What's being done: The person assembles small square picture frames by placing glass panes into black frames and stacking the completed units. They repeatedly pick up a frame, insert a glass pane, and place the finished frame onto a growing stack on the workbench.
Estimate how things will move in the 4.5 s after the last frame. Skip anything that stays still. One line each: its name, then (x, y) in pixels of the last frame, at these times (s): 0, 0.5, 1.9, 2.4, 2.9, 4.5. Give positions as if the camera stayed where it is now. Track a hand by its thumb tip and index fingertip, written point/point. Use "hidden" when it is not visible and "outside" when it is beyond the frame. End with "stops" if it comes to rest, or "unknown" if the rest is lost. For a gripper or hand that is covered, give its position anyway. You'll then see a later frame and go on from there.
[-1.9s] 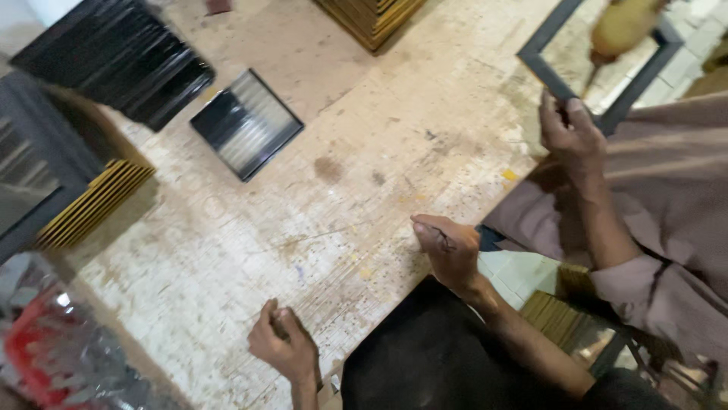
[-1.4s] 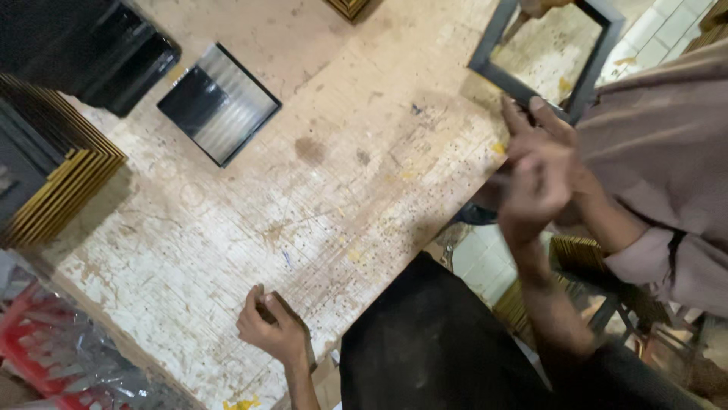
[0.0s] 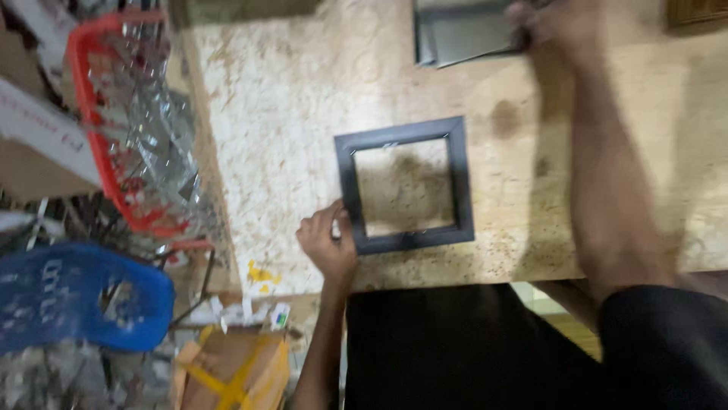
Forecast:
black square picture frame: (404, 186) (402, 189) (396, 188) (334, 138) outside outside
square reflective glass pane: (472, 25) (574, 30) (395, 190) (334, 143) outside hidden
left hand: (343, 210)/(341, 202) (346, 208)/(341, 199) (356, 213)/(328, 194) (278, 182)/(258, 175) outside (347, 188)/(344, 169)
right hand: (504, 13)/outside outside (436, 205)/(466, 165) (407, 164)/(436, 106) unknown

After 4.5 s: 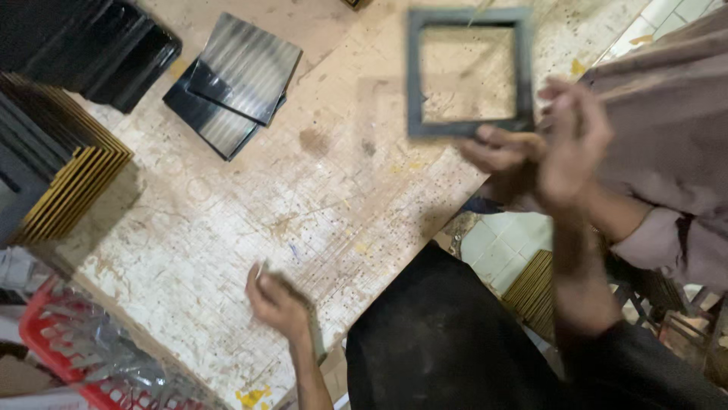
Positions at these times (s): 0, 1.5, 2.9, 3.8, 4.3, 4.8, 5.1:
black square picture frame: (469, 74) (286, 235) (283, 247) outside outside stops
square reflective glass pane: (245, 68) hidden (278, 249) outside outside outside hidden
left hand: (267, 273)/(259, 261) (286, 281)/(263, 284) (294, 284)/(267, 289) outside outside (279, 276)/(270, 269) (278, 276)/(274, 273)
right hand: (554, 104)/(542, 93) (323, 36)/(325, 4) (334, 224)/(319, 186) (49, 132)/(71, 113) (135, 109)/(126, 105) (319, 140)/(310, 135) (363, 145)/(352, 144)

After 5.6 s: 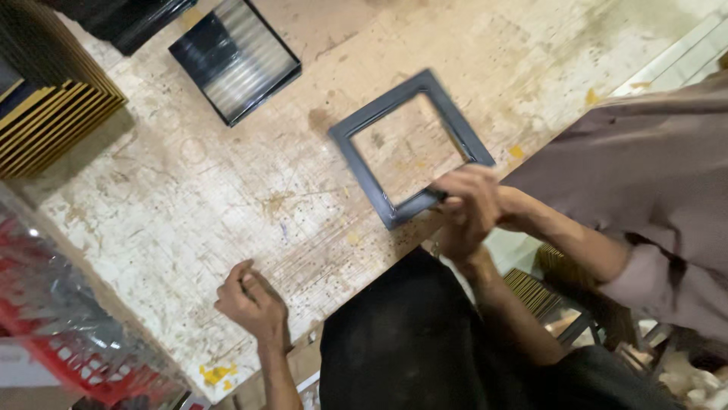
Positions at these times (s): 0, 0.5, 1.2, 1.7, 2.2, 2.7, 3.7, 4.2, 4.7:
black square picture frame: (412, 148) (295, 214) (297, 223) (300, 216) (296, 214) (293, 211) (288, 214) outside outside
square reflective glass pane: (235, 60) (235, 60) (277, 64) (284, 59) (287, 132) (291, 211) (288, 220) outside outside
left hand: (250, 271)/(249, 261) (286, 253)/(255, 249) (268, 259)/(269, 257) (264, 248)/(262, 245) (264, 242)/(255, 238) (275, 243)/(262, 236) (260, 256)/(242, 255) outside outside
right hand: (456, 197)/(437, 185) (368, 200)/(365, 169) (317, 21)/(318, 30) (311, 21)/(323, 23) unknown

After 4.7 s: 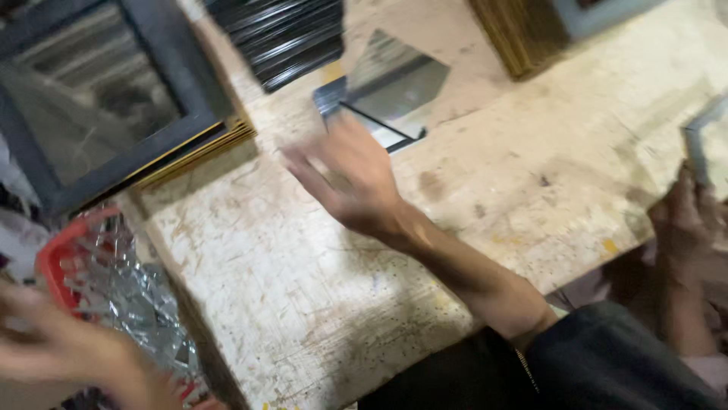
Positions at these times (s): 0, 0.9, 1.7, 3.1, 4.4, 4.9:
black square picture frame: hidden (630, 180) (346, 279) (343, 260) (175, 216) (151, 138)
square reflective glass pane: (392, 77) (392, 77) (378, 98) (345, 261) (176, 212) (144, 131)
left hand: (66, 298)/(53, 296) (404, 223)/(423, 216) (303, 329)/(332, 323) (322, 297)/(324, 292) (170, 305)/(80, 316) (36, 156)/outside
right hand: (297, 168)/(300, 160) outside/(715, 229) (408, 108)/(430, 88) (378, 248)/(378, 219) (275, 199)/(276, 142) unknown

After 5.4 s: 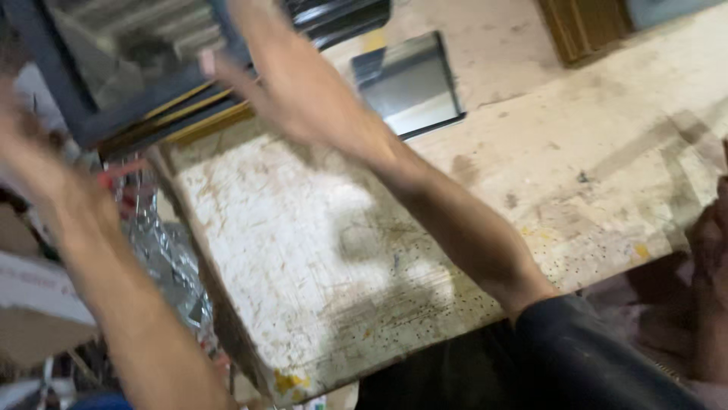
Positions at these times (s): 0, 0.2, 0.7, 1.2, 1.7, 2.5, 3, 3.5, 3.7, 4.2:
black square picture frame: hidden hidden outside outside outside (519, 222) (480, 252) (444, 282) (442, 281) (438, 280)
square reflective glass pane: (409, 85) (409, 85) (409, 85) (409, 85) (409, 85) (451, 71) (627, 204) (449, 285) (445, 284) (438, 283)
left hand: (4, 109)/(39, 76) (154, 222)/(148, 213) (370, 270)/(350, 250) (404, 236)/(415, 224) (465, 226)/(470, 223) (498, 238)/(463, 219) (432, 241)/(394, 222) (382, 272)/(365, 255) (386, 273)/(368, 258) (397, 283)/(374, 261)
right hand: (238, 91)/outside (394, 219)/(376, 174) (497, 248)/(486, 226) (641, 286)/(610, 260) (663, 214)/(633, 204) (485, 62)/(488, 55) (651, 205)/(638, 181) (477, 274)/(491, 242) stops

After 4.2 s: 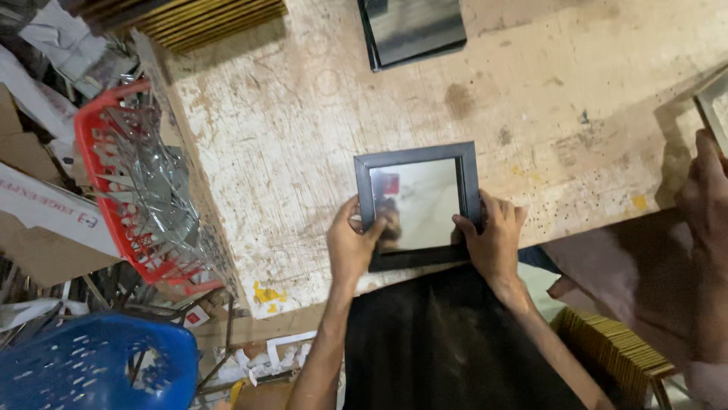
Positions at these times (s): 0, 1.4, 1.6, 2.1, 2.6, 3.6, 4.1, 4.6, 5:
black square picture frame: (417, 206) outside outside outside outside outside hidden hidden hidden
black square picture frame: hidden hidden hidden hidden outside (391, 152) (342, 158) (340, 172) (337, 176)
square reflective glass pane: (415, 205) outside outside outside outside outside hidden hidden hidden
square reflective glass pane: (415, 25) (415, 25) (415, 25) (415, 25) (415, 25) (415, 25) (415, 25) (434, 20) (470, 20)
left hand: (382, 217)/(362, 195) outside outside outside (306, 186)/(301, 173) (318, 201)/(343, 203) (313, 207)/(333, 213) (317, 202)/(333, 212) (316, 198)/(332, 199)
right hand: (458, 217)/(478, 191) outside outside outside (477, 145)/(453, 135) (496, 82)/(505, 67) (470, 22)/(481, 13) outside (536, 5)/outside

